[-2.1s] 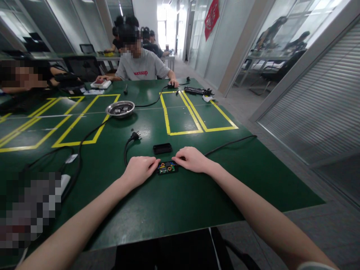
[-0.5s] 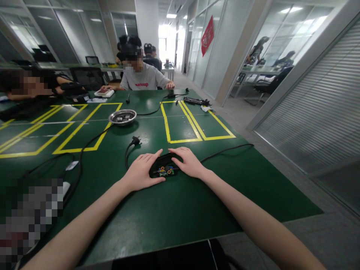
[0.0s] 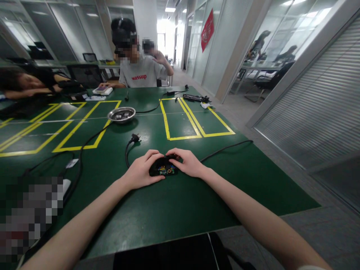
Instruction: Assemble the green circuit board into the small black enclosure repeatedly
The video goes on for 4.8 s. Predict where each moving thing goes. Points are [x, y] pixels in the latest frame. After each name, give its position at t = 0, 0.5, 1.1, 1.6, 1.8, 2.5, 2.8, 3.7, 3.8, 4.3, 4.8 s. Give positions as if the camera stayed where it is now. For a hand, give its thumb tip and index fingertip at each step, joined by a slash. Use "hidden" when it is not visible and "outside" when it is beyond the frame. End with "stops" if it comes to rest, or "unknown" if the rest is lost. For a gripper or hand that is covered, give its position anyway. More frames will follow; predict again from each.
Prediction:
black enclosure base: [166, 173] [166, 173] [166, 170] [164, 166] [161, 165] [164, 167] [164, 167] [194, 133] [211, 126] [230, 126] [236, 125]
black enclosure lid: [163, 160] [162, 164] [164, 165] [163, 162] [160, 160] [164, 163] [164, 164] [194, 130] [211, 123] [231, 123] [237, 122]
left hand: [162, 176]/[164, 157] [162, 176]/[160, 164] [162, 169]/[158, 167] [163, 168]/[163, 158] [161, 164]/[161, 158] [163, 169]/[159, 164] [163, 166]/[160, 165] [159, 163]/[164, 158] [161, 166]/[165, 162] stops
right hand: [170, 160]/[165, 157] [169, 165]/[168, 164] [169, 173]/[164, 164] [167, 167]/[161, 160] [168, 164]/[162, 163] [164, 168]/[165, 164] [164, 171]/[160, 161] [193, 134]/[192, 128] [209, 127]/[210, 122] [229, 126]/[231, 124] [231, 126]/[237, 123]

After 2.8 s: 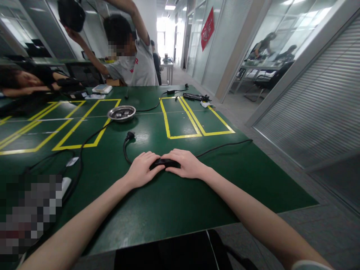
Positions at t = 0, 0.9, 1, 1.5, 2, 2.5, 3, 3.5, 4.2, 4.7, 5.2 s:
green circuit board with attached power cord: hidden hidden hidden hidden hidden [227, 131] [227, 132] [227, 131] [171, 172] [173, 166] [171, 166]
black enclosure base: [165, 166] [194, 132] [211, 125] [231, 125] [236, 124] [220, 132] [219, 134] [219, 134] [174, 184] [175, 183] [172, 179]
black enclosure lid: [165, 162] [194, 129] [211, 122] [231, 122] [237, 121] [226, 127] [229, 129] [226, 128] [159, 172] [168, 154] [167, 155]
left hand: [164, 165]/[160, 164] [159, 162]/[164, 156] [162, 164]/[165, 160] stops
right hand: [165, 169]/[161, 159] [193, 133]/[192, 127] [210, 126]/[210, 121] [229, 124]/[231, 123] [231, 125]/[238, 121] [224, 131]/[228, 128] [222, 128]/[229, 126] [221, 132]/[226, 129] [169, 176]/[164, 168] [171, 173]/[170, 158] [172, 173]/[171, 160]

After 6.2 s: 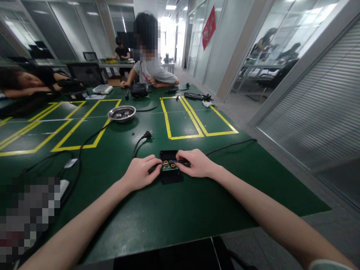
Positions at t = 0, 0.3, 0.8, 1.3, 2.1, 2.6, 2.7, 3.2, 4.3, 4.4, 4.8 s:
green circuit board with attached power cord: [170, 166] [171, 175] [170, 173] [170, 170] [170, 170] [170, 171] [170, 171] [169, 170] hidden hidden hidden
black enclosure lid: [169, 154] [169, 154] [169, 154] [169, 154] [169, 154] [169, 154] [169, 154] [170, 155] [169, 169] stops
left hand: [159, 166]/[161, 166] [160, 175]/[162, 176] [161, 177]/[161, 175] [163, 176]/[160, 172] [157, 171]/[160, 172] [163, 177]/[160, 174] [163, 177]/[160, 174] [159, 164]/[166, 155] [162, 177]/[165, 168] [163, 177]/[165, 169] [164, 174]/[163, 168]
right hand: [176, 165]/[177, 164] [181, 173]/[181, 174] [180, 171]/[181, 172] [179, 167]/[180, 169] [179, 164]/[182, 167] [176, 162]/[182, 167] [175, 161]/[181, 167] [176, 157]/[176, 158] [173, 175]/[171, 169] [174, 177]/[171, 169] [174, 179]/[168, 167]

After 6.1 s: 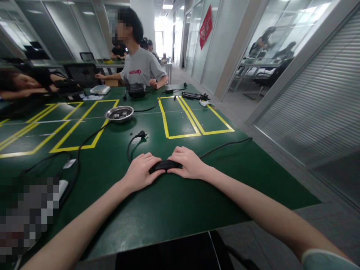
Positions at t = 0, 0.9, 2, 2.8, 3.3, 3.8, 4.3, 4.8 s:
green circuit board with attached power cord: hidden hidden hidden [224, 128] [227, 127] [191, 145] [173, 165] [174, 167]
black enclosure base: [166, 168] [178, 148] [220, 130] [217, 131] [217, 132] [182, 148] [166, 191] [165, 192]
black enclosure lid: [166, 164] [178, 145] [220, 127] [226, 126] [228, 124] [206, 137] [164, 160] [163, 157]
left hand: [164, 170]/[161, 166] [160, 165]/[163, 152] [161, 170]/[165, 165] [160, 169]/[164, 165] [161, 170]/[165, 166] [162, 171]/[167, 159] [167, 185]/[170, 158] [168, 198]/[170, 163]
right hand: [166, 173]/[167, 164] [177, 151]/[173, 138] [216, 130]/[223, 127] [220, 127]/[222, 125] [219, 127]/[224, 125] [187, 149]/[186, 143] [172, 173]/[167, 162] [171, 175]/[168, 163]

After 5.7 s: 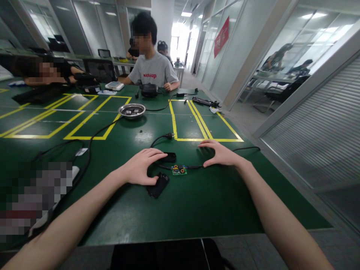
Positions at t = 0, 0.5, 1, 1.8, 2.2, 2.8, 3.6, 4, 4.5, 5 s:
green circuit board with attached power cord: [179, 170] [176, 169] [167, 164] [166, 160] [168, 156] [167, 160] [165, 172] [165, 173] [165, 174] [169, 160]
black enclosure base: [157, 185] [156, 181] [165, 176] [165, 173] [165, 173] [165, 173] [165, 173] [165, 173] [165, 176] [169, 163]
left hand: [156, 177]/[169, 157] [156, 181]/[172, 158] [165, 171]/[166, 162] [156, 151]/[147, 160] [159, 150]/[142, 156] [158, 153]/[140, 158] [158, 166]/[139, 168] [156, 168]/[142, 171] [156, 173]/[150, 173] [159, 161]/[160, 162]
right hand: [202, 167]/[197, 148] [199, 163]/[196, 144] [190, 158]/[195, 159] [187, 154]/[196, 159] [188, 151]/[202, 158] [189, 156]/[203, 162] [185, 164]/[202, 163] [185, 168]/[202, 167] [182, 173]/[187, 173] [178, 160]/[177, 161]

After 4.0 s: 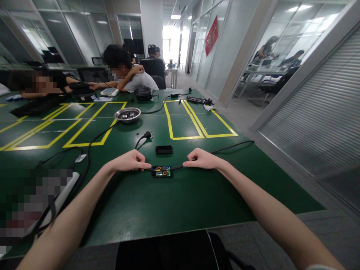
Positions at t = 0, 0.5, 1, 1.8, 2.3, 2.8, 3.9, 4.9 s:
green circuit board with attached power cord: [163, 172] [162, 173] [166, 159] [165, 158] [164, 159] [164, 159] hidden hidden
black enclosure base: [163, 173] [163, 175] [166, 162] [165, 160] [164, 162] [164, 162] [164, 165] [167, 163]
black enclosure lid: [164, 150] [164, 150] [164, 150] [164, 150] [165, 149] [164, 151] [164, 159] [167, 159]
left hand: [153, 168]/[140, 173] [154, 173]/[148, 173] [157, 162]/[158, 163] [158, 163]/[156, 161] [164, 164]/[162, 143] [163, 165]/[162, 147] [161, 165]/[153, 164] [163, 163]/[162, 159]
right hand: [181, 166]/[198, 163] [179, 171]/[184, 171] [175, 159]/[175, 160] [175, 158]/[174, 160] [175, 159]/[173, 160] [174, 159]/[168, 151] [170, 167]/[172, 162] [171, 166]/[170, 160]

